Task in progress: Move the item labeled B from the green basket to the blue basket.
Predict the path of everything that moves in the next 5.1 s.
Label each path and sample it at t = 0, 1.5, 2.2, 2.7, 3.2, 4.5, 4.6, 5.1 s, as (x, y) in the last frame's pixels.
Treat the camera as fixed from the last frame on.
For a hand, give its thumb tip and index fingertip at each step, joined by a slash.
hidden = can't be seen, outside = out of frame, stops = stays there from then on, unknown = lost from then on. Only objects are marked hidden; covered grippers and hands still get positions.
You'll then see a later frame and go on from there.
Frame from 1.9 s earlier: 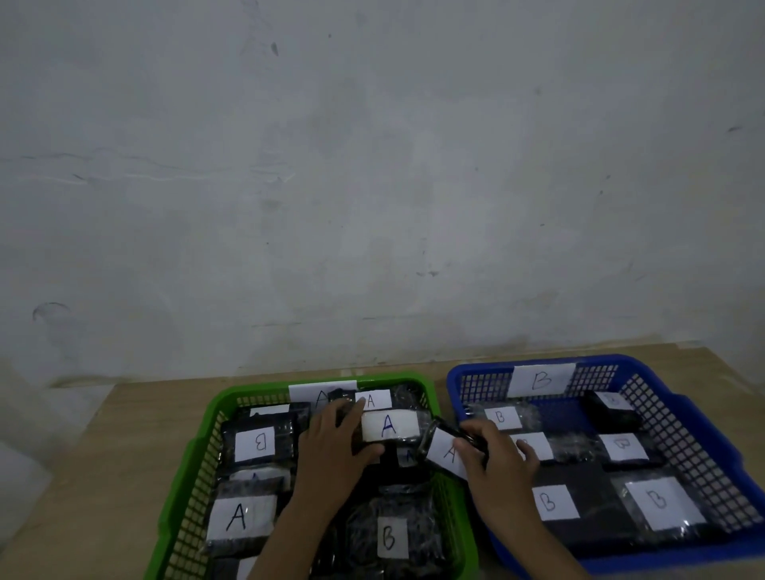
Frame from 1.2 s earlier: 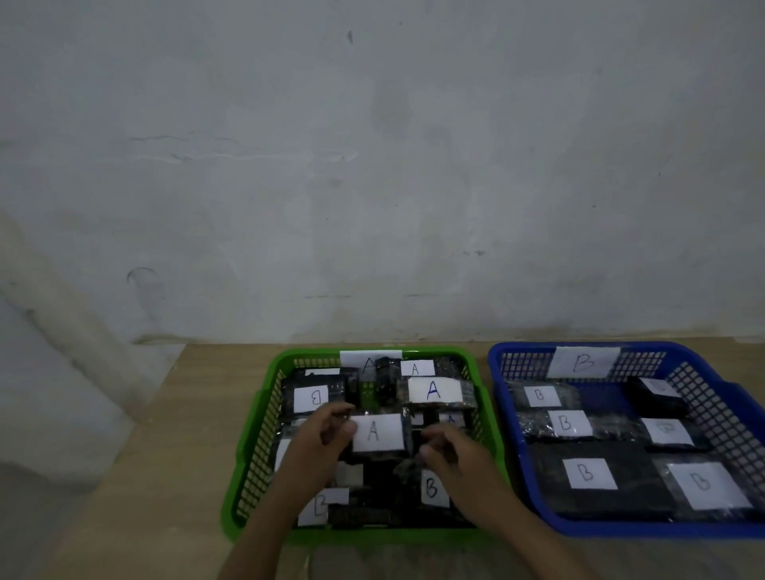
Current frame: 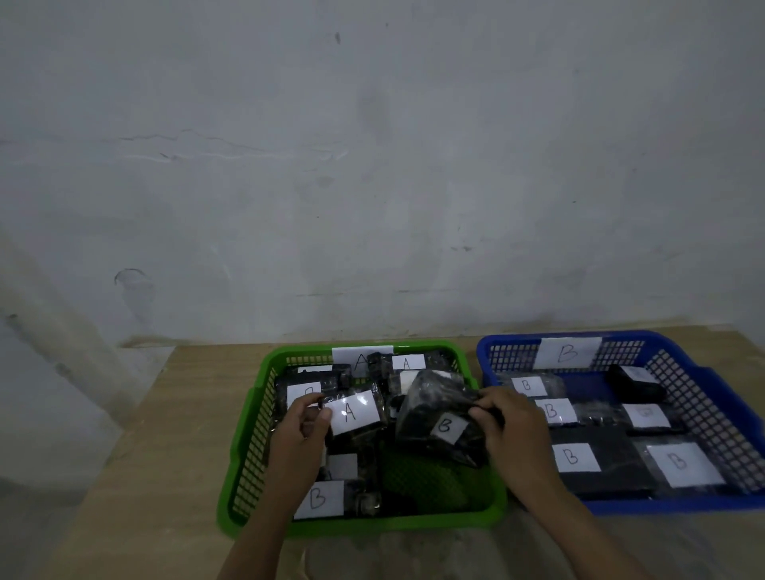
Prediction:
small black packet labeled A: (354, 413) (440, 471) stops
bulky plastic-wrapped black packet labeled B: (440, 419) (536, 430) (698, 434) (701, 456) stops
thin black packet with yellow A label: hidden hidden hidden hidden hidden (405, 452) (418, 471) (432, 503)
left hand: (325, 405)/(322, 389) (529, 404)/(520, 378) (693, 412)/(680, 409) (684, 430)/(668, 411) (541, 416)/(535, 395) (386, 454)/(381, 428) (397, 467)/(393, 439) (395, 476)/(393, 473)
right hand: (470, 407)/(474, 412) (550, 398)/(561, 379) (757, 429)/(744, 413) (741, 457)/(728, 431) (588, 434)/(561, 425) (428, 456)/(419, 429) (445, 446)/(434, 423) (466, 443)/(453, 428)

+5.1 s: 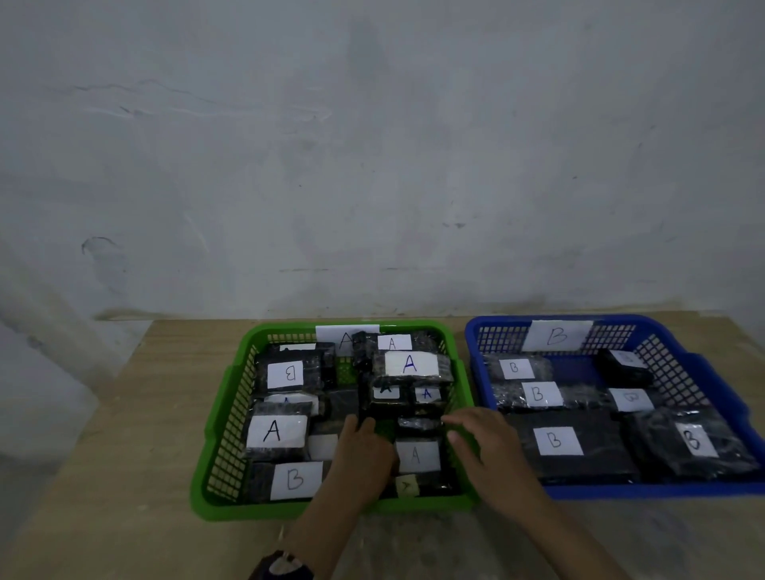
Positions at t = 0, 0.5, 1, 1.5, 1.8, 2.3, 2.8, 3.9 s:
black packet with wide white A label: (277, 432) (277, 432) (280, 431) (327, 422) (390, 429) (427, 439) stops
slim black packet labeled B: (293, 481) (293, 481) (293, 481) (293, 481) (293, 481) (293, 481) (301, 480) (469, 413)
left hand: (376, 456)/(375, 453) (391, 455)/(386, 442) (255, 416)/(245, 399) (315, 414)/(314, 390) (378, 415)/(376, 392) (417, 421)/(408, 411) (288, 436)/(277, 423) (432, 399)/(434, 391)
right hand: (450, 426)/(437, 411) (439, 418)/(430, 405) (320, 416)/(320, 405) (340, 419)/(339, 400) (449, 417)/(441, 397) (452, 422)/(444, 401) (346, 444)/(349, 434) (503, 410)/(506, 383)

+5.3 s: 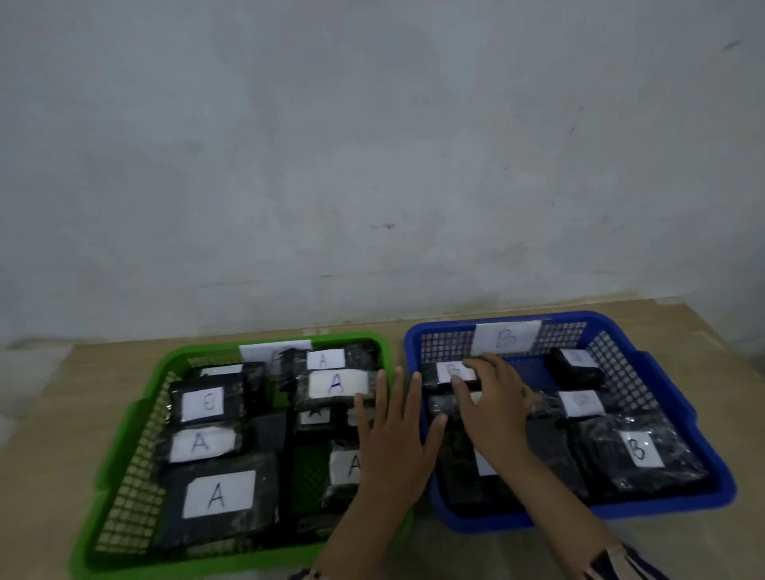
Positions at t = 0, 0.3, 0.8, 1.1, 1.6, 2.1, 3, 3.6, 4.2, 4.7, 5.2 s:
large flat black packet labeled A: (220, 495) (220, 495) (221, 494) (227, 493) (224, 509) (289, 427) (265, 427) (284, 412) (317, 457) (332, 476) (332, 476)
wide flat black packet labeled B: hidden hidden hidden hidden hidden (227, 476) (222, 475) (181, 450) (151, 442) (135, 448) (136, 441)
shiny gray-black packet labeled B: hidden hidden hidden hidden hidden (130, 544) (130, 544) (130, 544) (130, 544) (130, 544) (159, 527)
narrow black packet with rounded blue A label: (202, 444) (202, 444) (202, 444) (209, 440) (241, 442) (220, 436) (207, 440) stops
left hand: (434, 401)/(413, 401) (291, 439)/(280, 416) (167, 453)/(154, 428) (194, 449)/(172, 414) (202, 439)/(207, 419) (175, 423)/(189, 427) (198, 486)/(170, 482) (129, 460)/(123, 461) (93, 465)/(84, 451) (74, 468)/(64, 448) (79, 457)/(73, 438)
right hand: (458, 376)/(463, 362) (346, 409)/(355, 392) (237, 479)/(274, 437) (239, 491)/(277, 431) (253, 486)/(259, 469) (331, 416)/(331, 406) (304, 416)/(313, 400) (329, 407)/(333, 393) (353, 432)/(358, 407) (249, 475)/(238, 461) (223, 520)/(214, 531)

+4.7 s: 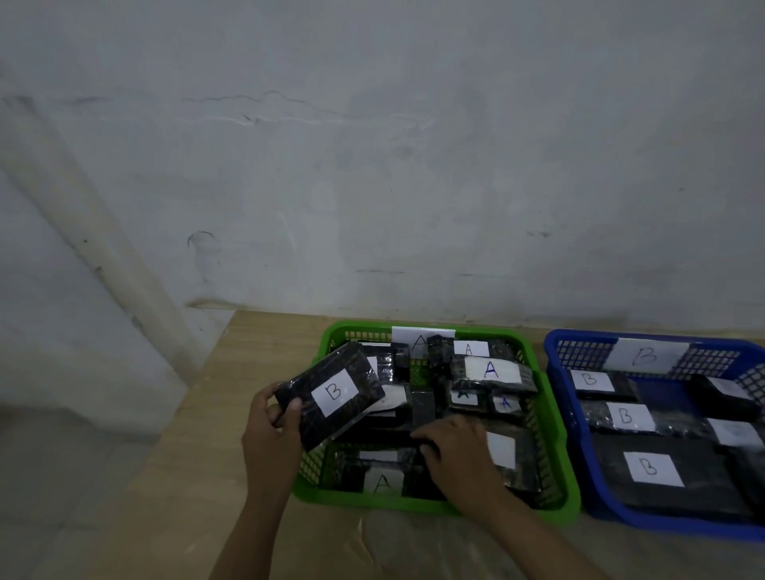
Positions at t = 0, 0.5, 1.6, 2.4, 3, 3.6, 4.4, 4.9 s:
wide flat black packet labeled B: (333, 393) (332, 389) (582, 418) (647, 476) stops
shiny gray-black packet labeled B: (378, 457) (372, 458) (385, 464) (385, 464) (385, 464) (391, 462) (477, 415) (641, 397)
left hand: (294, 400)/(285, 382) (294, 392)/(289, 376) (531, 396)/(522, 376) (622, 425)/(589, 379) (357, 426)/(355, 433) (370, 454)/(348, 441) (437, 412)/(443, 414) (610, 396)/(567, 355)
right hand: (420, 436)/(406, 423) (396, 471)/(384, 480) (604, 421)/(619, 376) (664, 482)/(675, 465) (441, 436)/(437, 421) (410, 440)/(400, 415) (510, 424)/(526, 388) (679, 411)/(704, 384)

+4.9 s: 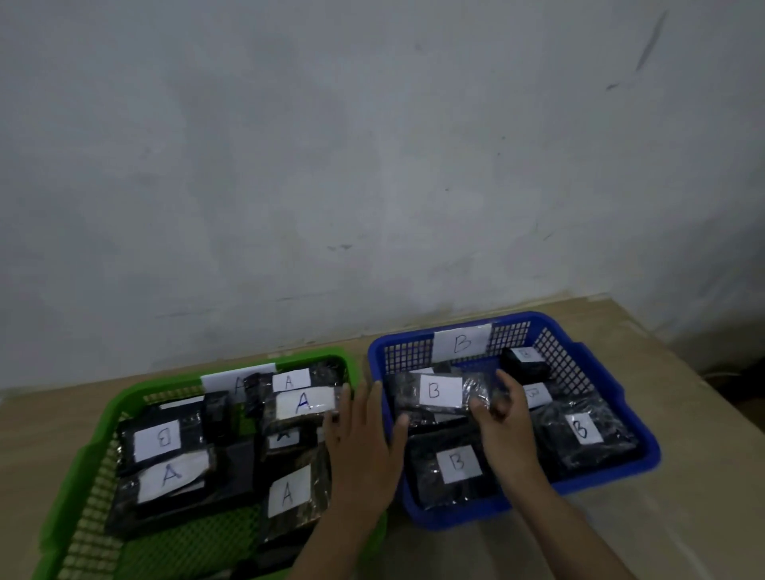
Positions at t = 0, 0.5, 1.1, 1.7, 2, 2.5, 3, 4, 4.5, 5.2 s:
large flat black packet labeled A: (292, 494) (292, 494) (292, 494) (271, 516) (283, 508) (301, 469) (273, 479) (169, 565) (156, 567) (181, 548)
shiny gray-black packet labeled B: (441, 391) (419, 375) stops
slim shiny packet labeled A: hidden hidden outside outside outside outside (165, 559) (56, 523) (24, 540) (120, 566)
left hand: (400, 405)/(368, 369) (411, 392)/(383, 385) (369, 420)/(369, 398) (138, 476)/(148, 463) (119, 502)/(128, 488) (183, 576)/outside (147, 531)/(140, 537) (9, 511)/(14, 510) outside (99, 534)/(97, 531)
right hand: (468, 398)/(486, 366) (444, 368)/(449, 349) (411, 382)/(418, 362) (243, 521)/(261, 465) (280, 494)/(296, 452) (321, 448)/(325, 424) (302, 454)/(300, 433) (199, 517)/(206, 516) (169, 545)/(165, 536) (175, 525)/(185, 486)

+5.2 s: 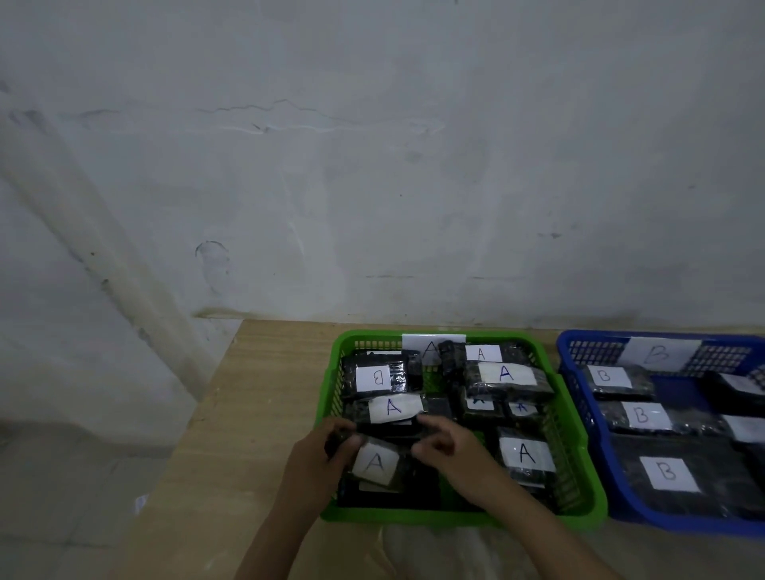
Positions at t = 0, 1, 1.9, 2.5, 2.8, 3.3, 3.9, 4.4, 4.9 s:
slim shiny packet labeled A: (377, 462) (386, 491) stops
narrow black packet with rounded blue A label: (394, 408) (396, 407) (486, 434) (506, 496) stops
glossy black packet labeled B: (377, 378) (377, 378) (377, 378) (377, 378) (377, 378) (382, 379) (422, 372) (493, 374) (667, 404)
left hand: (355, 434)/(356, 430) (375, 414)/(361, 373) (426, 454)/(430, 435) (439, 429)/(445, 421) (387, 392)/(379, 373) (375, 373)/(364, 339) (416, 361)/(408, 330) (465, 383)/(459, 371) (603, 414)/(576, 388)
right hand: (410, 445)/(409, 417) (425, 404)/(428, 379) (506, 428)/(503, 422) (534, 478)/(511, 461) (472, 411)/(467, 390) (397, 367)/(400, 343) (425, 363)/(418, 319) (532, 389)/(532, 354) (698, 416)/(704, 376)

